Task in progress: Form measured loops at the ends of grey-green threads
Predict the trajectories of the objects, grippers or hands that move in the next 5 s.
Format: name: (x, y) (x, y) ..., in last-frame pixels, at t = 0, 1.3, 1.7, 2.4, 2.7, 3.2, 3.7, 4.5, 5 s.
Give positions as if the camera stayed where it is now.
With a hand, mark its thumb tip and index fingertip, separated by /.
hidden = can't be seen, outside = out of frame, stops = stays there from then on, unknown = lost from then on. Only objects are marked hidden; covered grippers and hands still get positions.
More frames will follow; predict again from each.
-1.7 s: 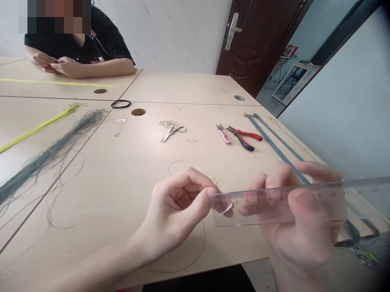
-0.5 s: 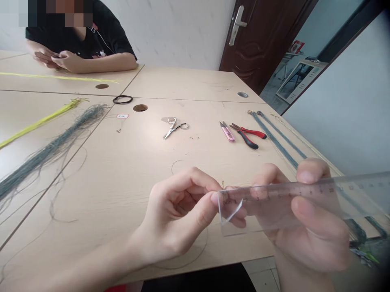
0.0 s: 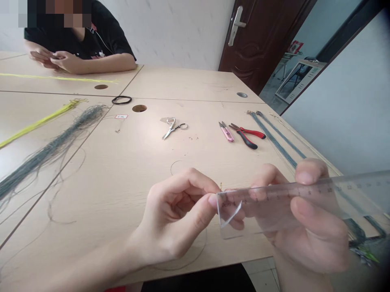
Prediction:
clear plastic ruler: (329, 197) (217, 175) (219, 180) stops
silver scissors: (172, 128) (172, 128) (172, 128) (172, 128) (172, 128) (175, 126) (178, 123) (200, 166) (218, 152)
single grey-green thread with hook: (206, 233) (201, 232) (200, 233) (201, 227) (199, 225) (190, 207) (194, 217) (206, 214) (203, 212)
left hand: (220, 196)/(229, 208) (199, 162)/(200, 174) (209, 170)/(207, 182) (208, 167)/(206, 180) (200, 158)/(198, 172) (179, 141)/(176, 159) (176, 142)/(174, 156) (197, 154)/(200, 166) (186, 145)/(188, 154)
right hand: (292, 191)/(307, 188) (224, 168)/(229, 178) (211, 158)/(204, 167) (216, 161)/(210, 170) (197, 131)/(193, 130) unknown

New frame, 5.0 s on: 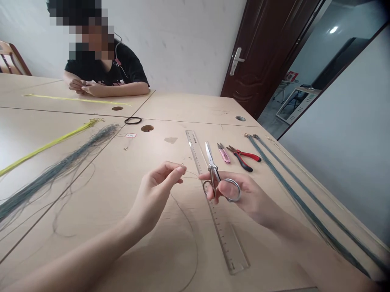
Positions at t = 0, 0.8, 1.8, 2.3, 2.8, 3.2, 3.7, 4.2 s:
silver scissors: (214, 174) (208, 206) stops
left hand: (184, 168)/(186, 176) (190, 176)/(190, 188) stops
right hand: (218, 182)/(200, 181) (200, 230)/(214, 221) (208, 222)/(219, 224) (205, 227)/(222, 225) (206, 226)/(225, 226) (205, 228)/(226, 227) stops

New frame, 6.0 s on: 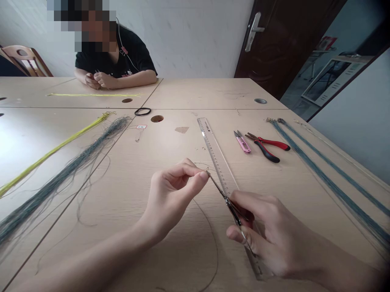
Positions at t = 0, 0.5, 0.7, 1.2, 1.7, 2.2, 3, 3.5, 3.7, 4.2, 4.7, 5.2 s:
silver scissors: (230, 204) (233, 203) (232, 205) (232, 205) (231, 204) (231, 205) (228, 201) (227, 200) (242, 190) (254, 166) (252, 176) (252, 176)
pink thread snips: (242, 143) (242, 143) (242, 143) (242, 143) (242, 143) (242, 143) (242, 143) (242, 143) (242, 143) (242, 143) (242, 143) (250, 148)
single grey-green thread with hook: (213, 234) (213, 233) (213, 235) (213, 234) (214, 234) (214, 234) (213, 234) (214, 236) (213, 236) (214, 230) (213, 231) (209, 240)
left hand: (205, 172)/(206, 188) (205, 171)/(206, 186) (206, 172)/(207, 188) (207, 172)/(208, 188) (205, 172)/(207, 187) (205, 172)/(207, 187) (204, 174)/(205, 187) (200, 170)/(200, 183) (198, 170)/(196, 182) (201, 169)/(199, 185) (205, 170)/(202, 188) (210, 174)/(205, 192)
right hand: (227, 228)/(252, 231) (228, 231)/(253, 230) (225, 232)/(253, 229) (230, 230)/(255, 231) (232, 228)/(256, 232) (231, 230)/(257, 234) (233, 222)/(250, 228) (235, 216)/(242, 225) (239, 204)/(251, 211) (263, 176)/(257, 168) (268, 166)/(257, 165) (245, 149)/(246, 146)

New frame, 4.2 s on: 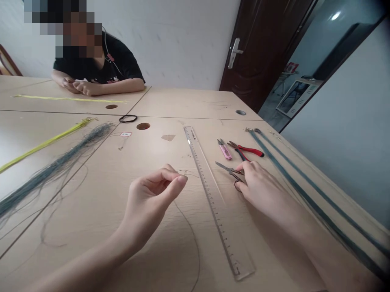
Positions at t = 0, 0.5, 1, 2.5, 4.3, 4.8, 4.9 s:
silver scissors: (233, 172) (232, 181) stops
pink thread snips: (224, 150) (224, 150) (229, 155) (211, 194) hidden hidden hidden
single grey-green thread with hook: (194, 235) (193, 237) (189, 245) (189, 246) hidden hidden (170, 175)
left hand: (184, 177)/(182, 192) (187, 178)/(184, 194) (191, 181)/(186, 198) (197, 185)/(200, 197) unknown
right hand: (242, 181)/(237, 174) (245, 172)/(237, 171) (226, 157)/(227, 154) (210, 203)/(208, 211) unknown

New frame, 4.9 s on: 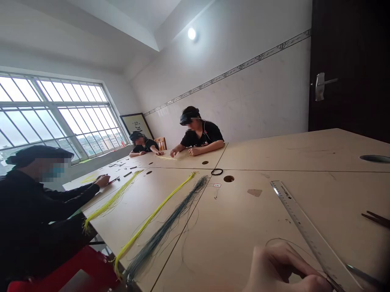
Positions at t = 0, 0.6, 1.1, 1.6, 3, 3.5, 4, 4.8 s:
single grey-green thread with hook: (278, 239) outside outside outside outside stops
left hand: (336, 289)/outside (328, 277)/outside (326, 280)/outside (326, 279)/outside (328, 277)/outside (322, 274)/(331, 291) (329, 280)/outside (330, 281)/outside

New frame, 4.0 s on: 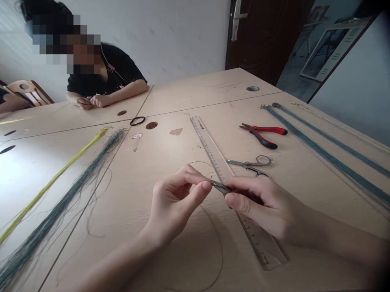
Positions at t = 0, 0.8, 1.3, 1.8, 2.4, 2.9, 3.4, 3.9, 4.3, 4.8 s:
pink thread snips: (224, 190) (225, 190) (225, 190) (231, 183) (225, 190) (228, 185) (225, 190) (236, 175) (225, 191) (226, 192)
left hand: (210, 182)/(214, 192) (211, 182)/(215, 192) (210, 184)/(214, 192) (203, 178)/(207, 188) (210, 183)/(214, 193) (209, 183)/(213, 194) (211, 183)/(215, 192) (205, 182)/(210, 191) (210, 182)/(214, 194) (211, 184)/(215, 194)
right hand: (222, 197)/(250, 212) (222, 195)/(243, 214) (223, 197)/(247, 217) (225, 188)/(244, 208) (220, 197)/(235, 214) (224, 190)/(241, 211) (221, 200)/(235, 216) (230, 182)/(245, 205) (219, 200)/(225, 211) (222, 201)/(241, 217)

